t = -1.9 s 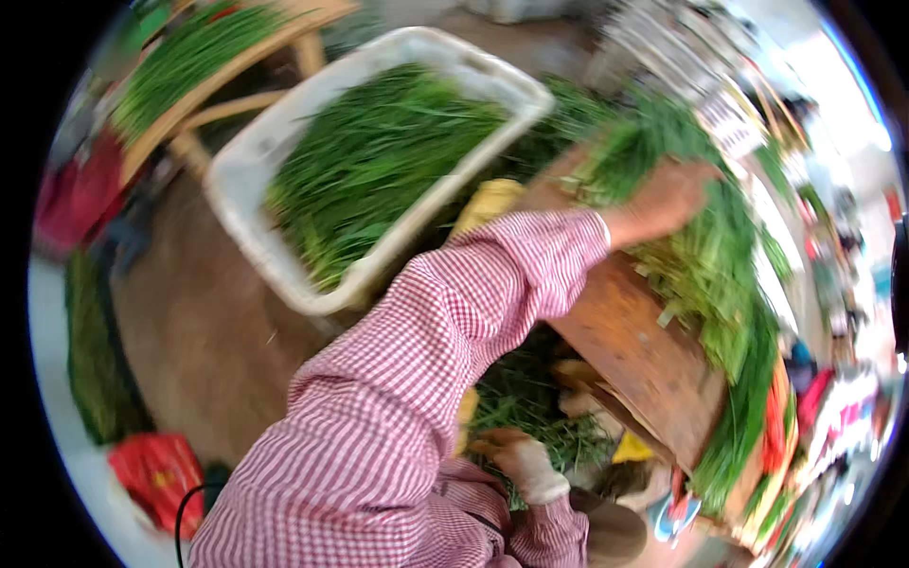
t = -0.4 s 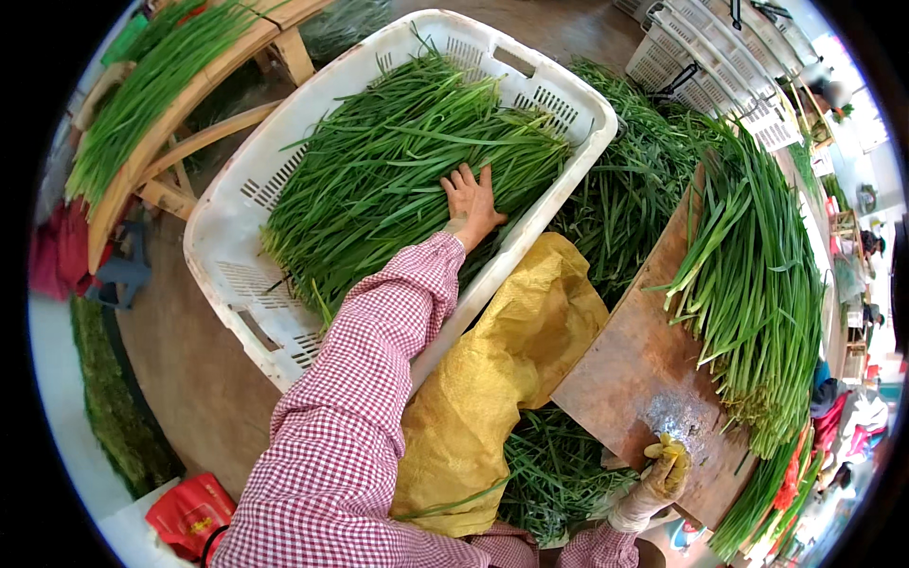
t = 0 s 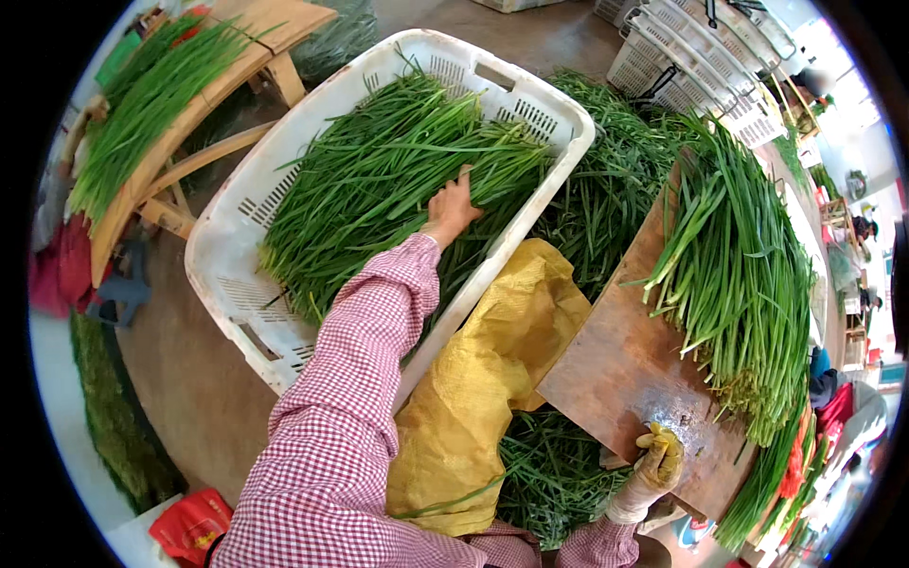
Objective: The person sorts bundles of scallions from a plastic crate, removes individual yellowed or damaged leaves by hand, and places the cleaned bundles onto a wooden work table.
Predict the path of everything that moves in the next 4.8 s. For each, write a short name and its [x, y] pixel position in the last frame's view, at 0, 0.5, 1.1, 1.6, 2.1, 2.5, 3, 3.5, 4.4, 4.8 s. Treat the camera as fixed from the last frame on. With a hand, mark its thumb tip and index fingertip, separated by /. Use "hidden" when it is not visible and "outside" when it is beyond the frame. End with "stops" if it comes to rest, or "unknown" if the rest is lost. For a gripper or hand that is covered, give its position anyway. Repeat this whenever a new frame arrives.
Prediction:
bunch of green scallions: [462, 192] [446, 196] [439, 205] [443, 222] [437, 219] [427, 233] [429, 220] [423, 245] [374, 264] [348, 292]
left hand: [478, 217]/[461, 167] [434, 204]/[413, 173] [413, 257]/[382, 205] [414, 286]/[385, 230] [410, 289]/[381, 230] [360, 250]/[340, 188] [419, 98]/[443, 111] [460, 264]/[419, 164] [345, 273]/[297, 214] [330, 307]/[298, 236]
right hand: [661, 439]/[654, 433] [661, 435]/[656, 429] [565, 138]/[563, 143] [560, 141]/[524, 145] [549, 136]/[518, 142] [544, 133]/[506, 143] [507, 131]/[495, 140] [469, 135]/[442, 150] [271, 270]/[295, 199] [475, 191]/[458, 137]

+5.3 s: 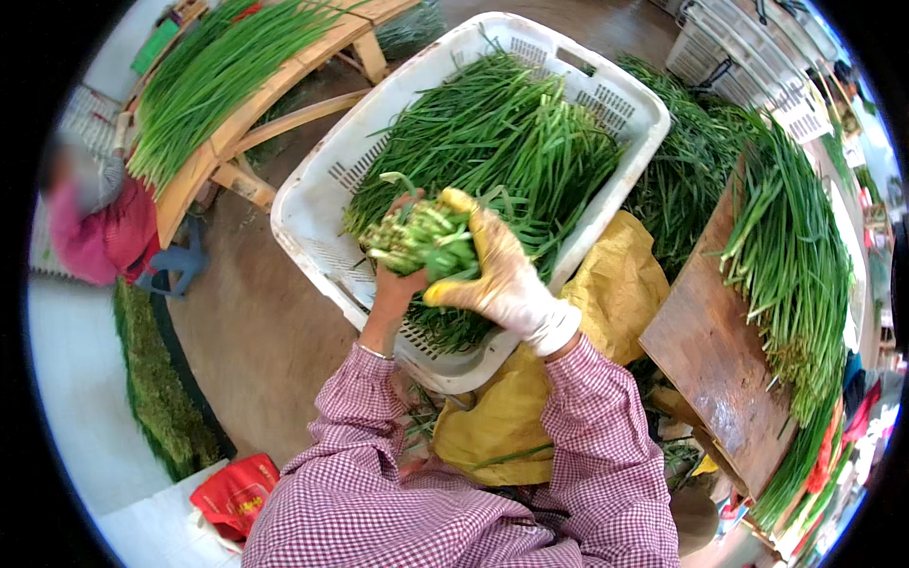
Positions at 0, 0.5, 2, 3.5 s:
bunch of green scallions: [454, 256] [537, 219] [589, 421] [583, 424]
left hand: [450, 256]/[418, 194] [641, 170]/[578, 30] [600, 500]/[626, 480] [542, 427]/[525, 361]
right hand: [438, 284]/[457, 195] [578, 183]/[605, 99] [607, 506]/[604, 495] [631, 417]/[629, 386]

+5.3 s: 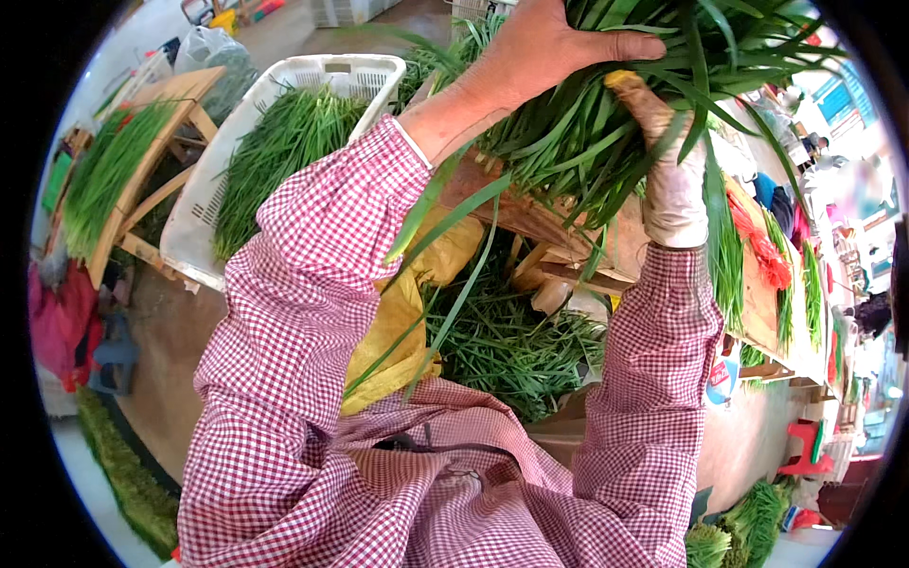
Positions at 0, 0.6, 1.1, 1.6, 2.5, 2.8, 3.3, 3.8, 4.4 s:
bunch of green scallions: [625, 85] [643, 61] [612, 65] [611, 83] [640, 108] [639, 119] [512, 36] outside [437, 51]
left hand: [645, 62]/[627, 36] [646, 82]/[628, 36] [675, 21]/[653, 12] [703, 14]/outside [742, 117]/[725, 53] [752, 30]/[731, 14] unknown
right hand: [633, 84]/[619, 69] [634, 118]/[632, 94] [672, 66]/[643, 52] [678, 46]/[660, 14] [653, 122]/[627, 69] [639, 133]/[652, 37] [500, 215]/[503, 204] [520, 330]/[526, 298] [738, 194]/[682, 131]

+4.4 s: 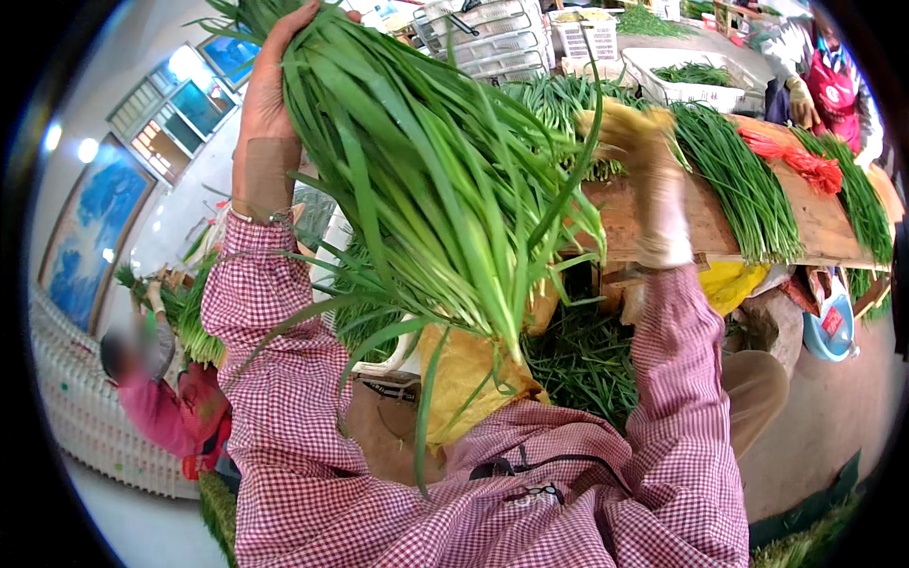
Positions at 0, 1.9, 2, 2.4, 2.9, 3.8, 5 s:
bunch of green scallions: [412, 156] [328, 126] [324, 132] [413, 110] [413, 113] [409, 99] [423, 123]
left hand: [309, 9]/[343, 11] [232, 96]/[232, 84] [230, 81]/[234, 77] [280, 8]/[292, 11] [283, 40]/[297, 38] [294, 3]/[312, 5] [267, 27]/[282, 30]
right hand: [664, 120]/[608, 107] [609, 375]/[611, 351] [603, 364]/[611, 335] [574, 144]/[526, 160] [582, 231]/[477, 218] [603, 366]/[608, 359] [582, 298]/[577, 287]

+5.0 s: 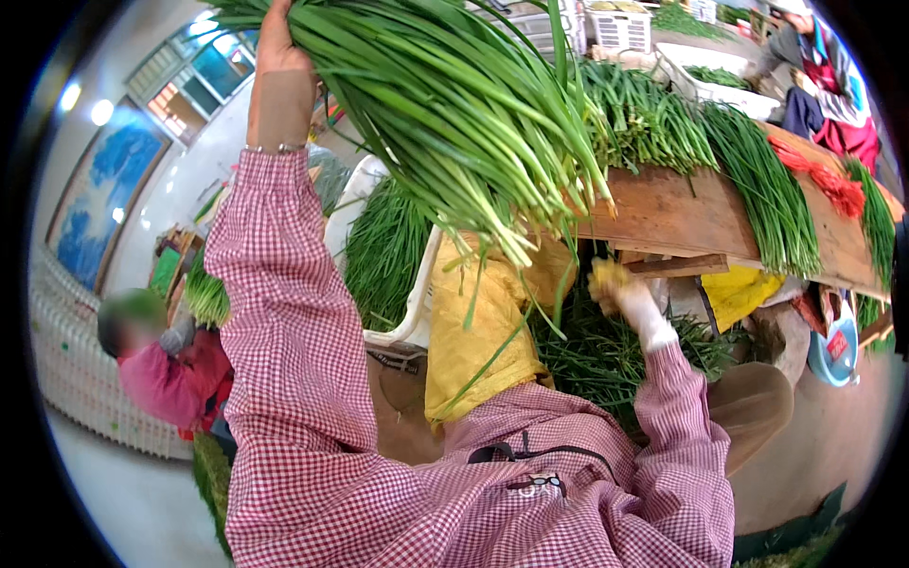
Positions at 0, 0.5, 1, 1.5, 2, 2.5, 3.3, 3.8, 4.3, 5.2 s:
bunch of green scallions: [433, 92] [458, 109] [469, 97] [474, 109] [425, 58] [427, 92] [443, 103] [420, 69] [485, 37] [413, 72]
left hand: outside [314, 3]/[339, 1] outside outside outside [268, 2]/outside outside outside outside outside
right hand: [585, 286]/[581, 275] [615, 240]/[582, 200] [622, 171]/[603, 153] [645, 239]/[614, 207] [610, 333]/[617, 322] [605, 193]/[556, 171] [587, 216]/[551, 188] [633, 297]/[609, 280] [569, 213]/[528, 169] [623, 317]/[623, 303]

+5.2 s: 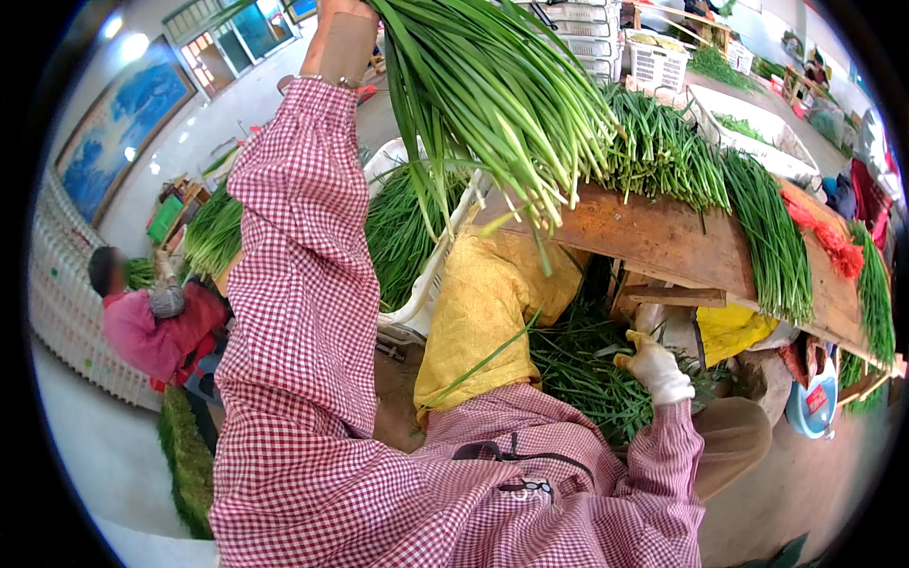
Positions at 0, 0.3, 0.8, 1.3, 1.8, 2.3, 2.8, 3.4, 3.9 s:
bunch of green scallions: [476, 71] [518, 107] [476, 123] [460, 120] [475, 127] [409, 129] [437, 143] [438, 124] [441, 87]
left hand: outside outside outside [338, 2]/[348, 2] outside [276, 18]/[282, 16] [285, 14]/[304, 11] [330, 4]/[344, 2] outside
right hand: [625, 335]/[626, 322] [645, 231]/[638, 213] [622, 229]/[586, 204] [588, 322]/[576, 326] [626, 214]/[603, 208] [602, 330]/[586, 339] [620, 238]/[585, 201] [624, 284]/[599, 267] [623, 295]/[611, 286]

